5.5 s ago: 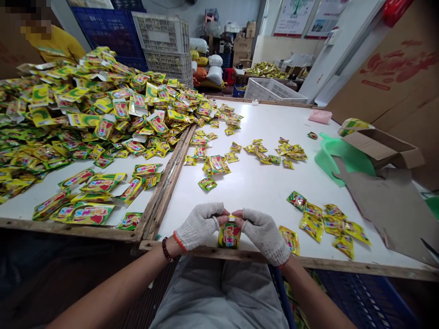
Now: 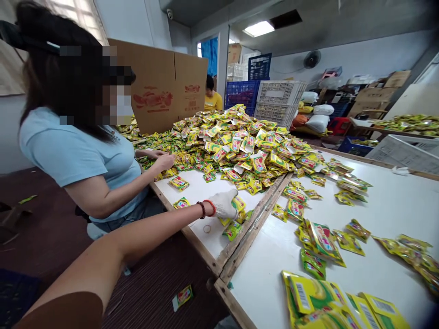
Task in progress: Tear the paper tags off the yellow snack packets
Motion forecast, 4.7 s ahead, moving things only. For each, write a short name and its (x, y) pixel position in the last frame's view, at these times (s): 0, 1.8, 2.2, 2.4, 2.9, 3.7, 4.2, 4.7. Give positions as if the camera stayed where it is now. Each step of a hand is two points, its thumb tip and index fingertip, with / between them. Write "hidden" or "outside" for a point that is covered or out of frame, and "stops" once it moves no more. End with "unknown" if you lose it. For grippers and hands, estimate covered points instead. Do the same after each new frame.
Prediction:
yellow snack box: hidden (241, 224) outside outside outside outside hidden hidden
yellow snack box: hidden (290, 287) (290, 287) (290, 287) (290, 287) (290, 287) (292, 276) outside
left hand: (241, 221)/(243, 197) (235, 230)/(244, 221) outside/(326, 326) outside/(323, 324) outside outside (288, 296)/(298, 261) outside/(324, 316)

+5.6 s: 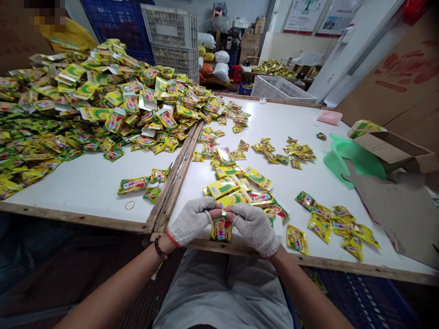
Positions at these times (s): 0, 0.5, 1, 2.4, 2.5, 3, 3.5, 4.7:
yellow snack box: (235, 198) (235, 198) (230, 193) (227, 230) (227, 229) (226, 230) (233, 231) hidden
yellow snack box: (224, 187) (224, 187) (224, 187) (224, 187) (224, 187) (224, 187) (224, 187) (221, 226)
left hand: (222, 211)/(222, 214) (226, 215)/(226, 222) (235, 198)/(236, 197) (221, 221)/(222, 204) (222, 221)/(224, 205) (225, 218)/(227, 219) (230, 214)/(227, 218) (220, 221)/(221, 207)
right hand: (228, 214)/(223, 213) (234, 224)/(221, 222) (276, 227)/(268, 222) (234, 214)/(227, 212) (232, 215)/(226, 209) (234, 219)/(225, 214) (249, 225)/(234, 219) (234, 218)/(231, 219)

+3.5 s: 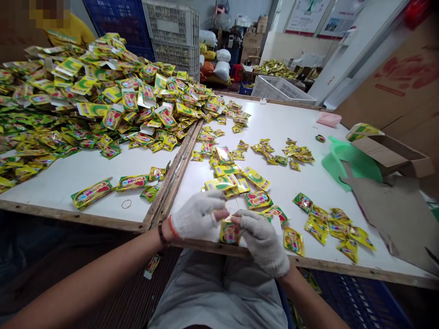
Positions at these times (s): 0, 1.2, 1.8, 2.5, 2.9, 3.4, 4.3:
yellow snack box: (221, 184) (218, 227) (213, 230) (287, 249) hidden hidden hidden
yellow snack box: (210, 196) (210, 196) (210, 196) (215, 215) (222, 206) (216, 226) (215, 233)
left hand: (228, 215)/(224, 219) (217, 222)/(219, 208) (216, 213)/(220, 213) (212, 216)/(226, 202) (221, 208)/(231, 200) (212, 218)/(217, 216) (210, 231)/(211, 236)
right hand: (246, 226)/(232, 220) (232, 219)/(228, 219) (222, 217)/(215, 213) (292, 230)/(281, 224) (246, 223)/(243, 209) (228, 216)/(225, 216) (226, 231)/(212, 224)

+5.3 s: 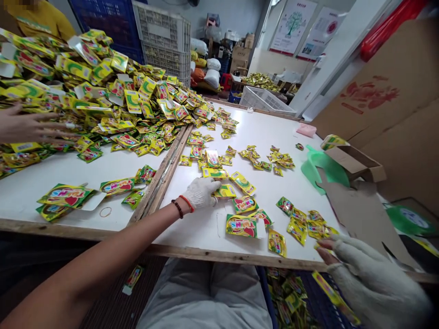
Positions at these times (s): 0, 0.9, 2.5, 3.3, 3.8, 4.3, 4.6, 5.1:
yellow snack box: (224, 191) (209, 232) (364, 327) hidden hidden hidden hidden hidden
yellow snack box: (243, 226) (243, 226) (251, 228) (222, 234) (223, 235) (221, 237) (222, 239) (339, 272)
left hand: (219, 197)/(218, 190) (205, 225)/(206, 226) (244, 234)/(251, 213) (215, 225)/(218, 222) (219, 224)/(218, 212) (222, 222)/(221, 224) (216, 233)/(216, 239) (231, 203)/(234, 203)
right hand: (324, 252)/(316, 243) (222, 233)/(218, 220) (343, 250)/(338, 257) (231, 231)/(230, 217) (232, 229)/(228, 225) (229, 224)/(221, 221) (230, 236)/(219, 227) (329, 247)/(318, 242)

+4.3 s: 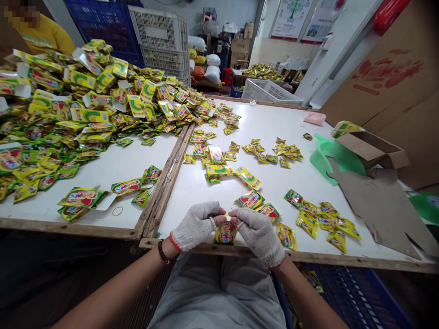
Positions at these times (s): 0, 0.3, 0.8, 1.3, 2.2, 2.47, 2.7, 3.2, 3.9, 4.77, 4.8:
yellow snack box: (225, 231) (226, 234) (349, 264) hidden hidden hidden hidden hidden hidden hidden hidden
yellow snack box: (250, 200) (250, 200) (251, 201) (228, 216) (226, 228) (225, 230) (226, 231) (235, 226) hidden hidden hidden
yellow snack box: (219, 170) (219, 170) (219, 170) (219, 170) (219, 170) (219, 170) (219, 170) (219, 170) (228, 209) (229, 230) (230, 230)
left hand: (226, 217)/(226, 219) (221, 227)/(221, 234) (236, 199)/(239, 198) (226, 201)/(224, 192) (224, 217)/(222, 199) (223, 215)/(224, 217) (224, 213)/(223, 219) (230, 197)/(230, 195) (222, 201)/(222, 189) (229, 214)/(228, 216) (229, 214)/(228, 215)
right hand: (234, 219)/(226, 216) (235, 230)/(224, 222) (339, 239)/(327, 234) (232, 214)/(229, 203) (236, 214)/(232, 211) (235, 218)/(227, 215) (233, 216)/(227, 213) (252, 219)/(240, 213) (239, 210)/(244, 205) (238, 214)/(232, 214) (237, 213)/(232, 213)

